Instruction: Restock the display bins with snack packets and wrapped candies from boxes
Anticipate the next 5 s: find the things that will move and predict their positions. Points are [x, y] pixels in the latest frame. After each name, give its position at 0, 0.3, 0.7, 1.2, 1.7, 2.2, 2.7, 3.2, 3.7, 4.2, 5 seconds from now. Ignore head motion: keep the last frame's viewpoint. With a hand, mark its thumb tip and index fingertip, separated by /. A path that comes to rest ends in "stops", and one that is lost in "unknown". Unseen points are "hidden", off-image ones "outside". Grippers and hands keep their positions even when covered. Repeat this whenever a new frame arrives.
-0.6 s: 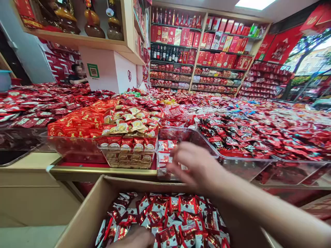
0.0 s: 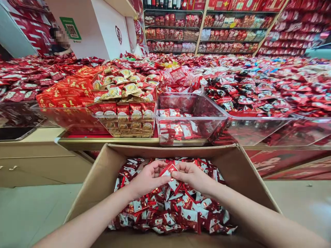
red and white candy packet: [169, 172] [167, 173] [170, 172] [187, 114] hidden hidden hidden hidden hidden hidden hidden
red and white candy packet: hidden hidden hidden hidden hidden hidden hidden [153, 175] [162, 169] [164, 168] [202, 110]
left hand: [170, 177]/[169, 169] [169, 177]/[169, 176] [158, 161]/[163, 168] [162, 170]/[163, 172] [162, 176]/[163, 176] [159, 180]/[161, 180] [154, 203]/[157, 189] [155, 178]/[154, 177] [161, 166]/[156, 167] [169, 180]/[167, 166] [165, 181]/[166, 179]
right hand: [173, 173]/[174, 178] [171, 176]/[171, 175] [183, 171]/[181, 171] [190, 121]/[191, 118] [182, 134]/[185, 134] [183, 132]/[180, 132] [178, 126]/[182, 126] [179, 114]/[179, 115] [163, 178]/[163, 165] [169, 168]/[170, 165] [206, 113]/[208, 110]

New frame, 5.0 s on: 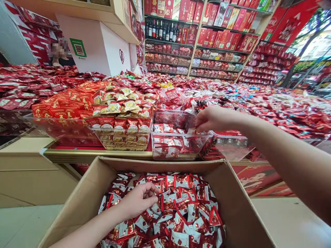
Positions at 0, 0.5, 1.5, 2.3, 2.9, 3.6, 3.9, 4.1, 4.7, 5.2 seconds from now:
red and white candy packet: [193, 129] [187, 140] hidden hidden hidden hidden hidden hidden hidden hidden
left hand: [158, 199]/[158, 196] [158, 198]/[158, 196] [156, 200]/[157, 199] [155, 200]/[156, 200] [155, 202]/[156, 200] [154, 203]/[156, 201] [147, 223]/[151, 217] [146, 235]/[151, 227] [164, 206]/[168, 198] [168, 199]/[166, 209]
right hand: [197, 131]/[198, 129] [186, 144]/[187, 140] [180, 147]/[178, 147] [173, 143]/[171, 144] [161, 142]/[162, 144] [160, 143]/[160, 144] [164, 116]/[166, 119] [176, 163]/[178, 163] [182, 193]/[186, 195] [177, 194]/[180, 196]

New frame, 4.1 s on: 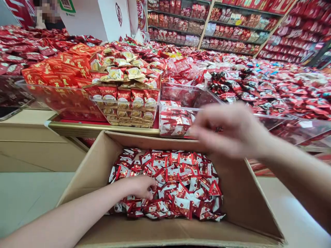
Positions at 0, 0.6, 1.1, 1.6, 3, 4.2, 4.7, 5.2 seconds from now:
red and white candy packet: hidden [181, 173] [176, 172] [216, 76] hidden hidden hidden hidden
left hand: [151, 198]/[155, 193] [168, 177]/[171, 171] [173, 171]/[171, 180] [165, 164]/[166, 166] [202, 116]/[203, 125] [198, 114]/[201, 123] [197, 108]/[196, 114] [155, 199]/[163, 192]
right hand: [189, 135]/[189, 137] [187, 167]/[190, 169] [183, 167]/[184, 170] [241, 74]/[227, 70] [200, 121]/[202, 119] [192, 120]/[194, 122] [191, 109]/[189, 110] [179, 171]/[173, 166]

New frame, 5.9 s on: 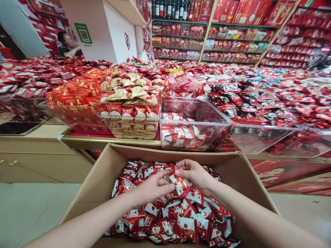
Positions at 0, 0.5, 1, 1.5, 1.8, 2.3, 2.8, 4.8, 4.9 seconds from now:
red and white candy packet: [177, 181] [172, 177] [169, 181] [175, 175] [177, 175] [177, 175] [171, 184] hidden hidden
left hand: [172, 187]/[172, 175] [173, 184]/[177, 172] [168, 177]/[176, 170] [173, 180]/[181, 185] [173, 180]/[182, 184] [174, 182]/[181, 187] [172, 180]/[176, 184] unknown
right hand: [176, 172]/[177, 166] [176, 170]/[177, 172] [174, 175]/[173, 172] [182, 161]/[184, 172] [182, 160]/[184, 172] [182, 160]/[184, 172] [173, 177]/[175, 176] [190, 95]/[186, 98] [193, 97]/[185, 100]

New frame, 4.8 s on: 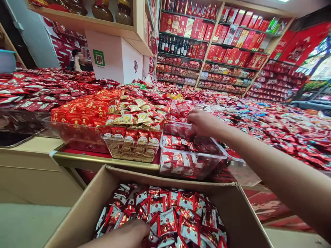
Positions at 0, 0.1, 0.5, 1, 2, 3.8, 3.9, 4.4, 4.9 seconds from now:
red and white candy packet: hidden hidden [172, 212] [173, 220] [165, 220] hidden hidden hidden hidden
red and white candy packet: hidden hidden hidden hidden hidden hidden hidden [162, 233] [163, 211]
right hand: [193, 127]/[189, 128] [197, 134]/[190, 134] [174, 219]/[171, 213] [178, 207]/[180, 214] [177, 243]/[169, 233] outside outside outside/[162, 241] [163, 220]/[167, 212]

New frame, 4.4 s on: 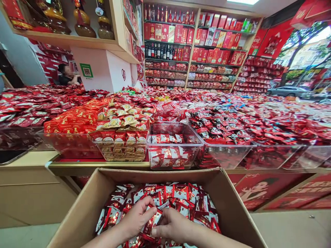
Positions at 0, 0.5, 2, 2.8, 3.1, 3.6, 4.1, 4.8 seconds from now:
red and white candy packet: [155, 219] [154, 200] [159, 197] [151, 206] [151, 204] [154, 207] [163, 125] [156, 140]
left hand: [156, 208]/[155, 211] [157, 199]/[158, 191] [157, 201]/[155, 183] [157, 199]/[158, 202] [152, 193]/[155, 196] [143, 183]/[154, 191] [145, 188]/[153, 199] [155, 201]/[155, 209]
right hand: [153, 234]/[156, 227] [154, 206]/[159, 201] [160, 199]/[162, 199] [152, 218]/[160, 213] [152, 211]/[159, 210] [154, 202]/[156, 203] [165, 123]/[171, 127] [155, 144]/[159, 141]

